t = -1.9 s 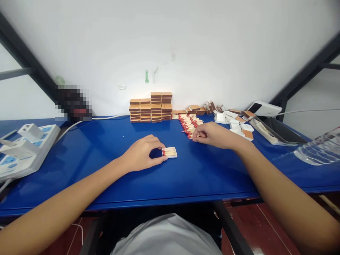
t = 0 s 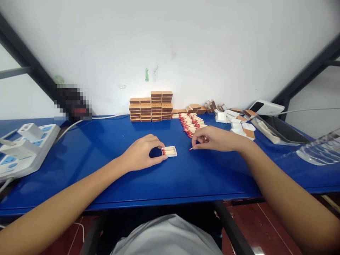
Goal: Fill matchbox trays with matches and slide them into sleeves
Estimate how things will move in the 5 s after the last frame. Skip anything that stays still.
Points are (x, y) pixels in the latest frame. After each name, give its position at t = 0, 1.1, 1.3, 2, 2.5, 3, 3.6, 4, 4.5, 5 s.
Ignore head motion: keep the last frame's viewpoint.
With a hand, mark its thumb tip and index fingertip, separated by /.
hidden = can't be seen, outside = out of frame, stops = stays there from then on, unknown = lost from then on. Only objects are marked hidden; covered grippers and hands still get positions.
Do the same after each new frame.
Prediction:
red-tipped wooden match: (194, 148) (186, 143) (171, 148) hidden hidden hidden hidden hidden hidden hidden
red-tipped wooden match: hidden hidden hidden (194, 144) (192, 149) (193, 141) (183, 144) (171, 150) hidden hidden
right hand: (193, 149)/(196, 149) (187, 144)/(189, 146) (174, 149)/(175, 151) (198, 138)/(200, 141) (190, 151)/(197, 150) (193, 142)/(198, 142) (182, 145)/(187, 147) (170, 152)/(173, 153) (197, 138)/(201, 139) (194, 141)/(197, 142)

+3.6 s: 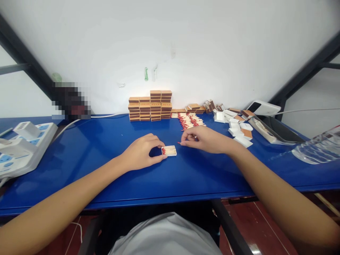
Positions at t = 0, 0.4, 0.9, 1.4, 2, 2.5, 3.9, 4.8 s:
red-tipped wooden match: (182, 143) (170, 150) hidden hidden hidden hidden hidden hidden
red-tipped wooden match: hidden hidden hidden (191, 139) (190, 140) (173, 145) hidden hidden
red-tipped wooden match: hidden hidden hidden hidden hidden hidden (191, 136) (170, 150)
right hand: (180, 144)/(185, 146) (169, 151)/(172, 153) (196, 137)/(200, 139) (192, 140)/(196, 141) (190, 141)/(194, 142) (176, 146)/(178, 148) (195, 137)/(195, 139) (175, 150)/(176, 153)

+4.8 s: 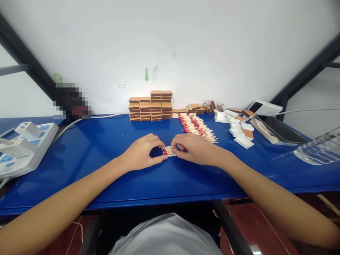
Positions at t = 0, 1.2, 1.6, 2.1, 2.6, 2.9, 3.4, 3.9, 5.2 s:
small bunch of red-tipped matches: hidden hidden hidden (193, 137) (183, 142) (180, 150) (181, 148) (171, 148) hidden
right hand: (176, 150)/(177, 153) (198, 135)/(197, 138) (197, 137)/(199, 138) (193, 138)/(198, 139) (183, 142)/(187, 144) (179, 144)/(183, 146) (185, 147)/(186, 149) (173, 147)/(174, 150) (195, 136)/(197, 138)

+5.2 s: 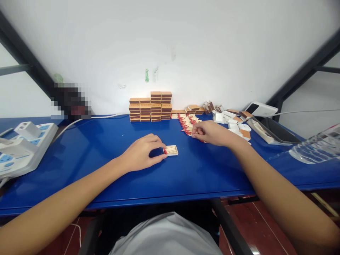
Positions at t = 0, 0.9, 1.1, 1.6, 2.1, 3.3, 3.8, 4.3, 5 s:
red-tipped wooden match: hidden hidden hidden hidden (191, 136) (170, 149) hidden hidden hidden
right hand: (194, 136)/(196, 138) (197, 133)/(198, 135) (196, 133)/(200, 135) (196, 137)/(197, 139) (192, 136)/(196, 139) (171, 150)/(173, 151) (172, 152)/(174, 152) stops

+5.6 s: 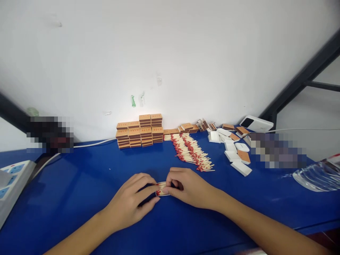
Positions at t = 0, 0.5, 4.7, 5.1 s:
right hand: (166, 190)/(171, 191) (166, 187)/(171, 186) (253, 138)/(267, 140) (248, 140)/(266, 142)

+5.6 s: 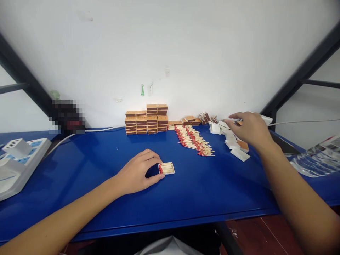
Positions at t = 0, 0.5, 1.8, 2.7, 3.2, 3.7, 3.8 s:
white matchbox tray with matches: (166, 169) (165, 166) (161, 162) (160, 163) stops
left hand: (164, 174)/(165, 166) (162, 171)/(164, 163) (158, 167)/(159, 160) stops
right hand: (226, 120)/(229, 120) (203, 118)/(201, 120) (215, 127)/(216, 128) (210, 114)/(208, 114) stops

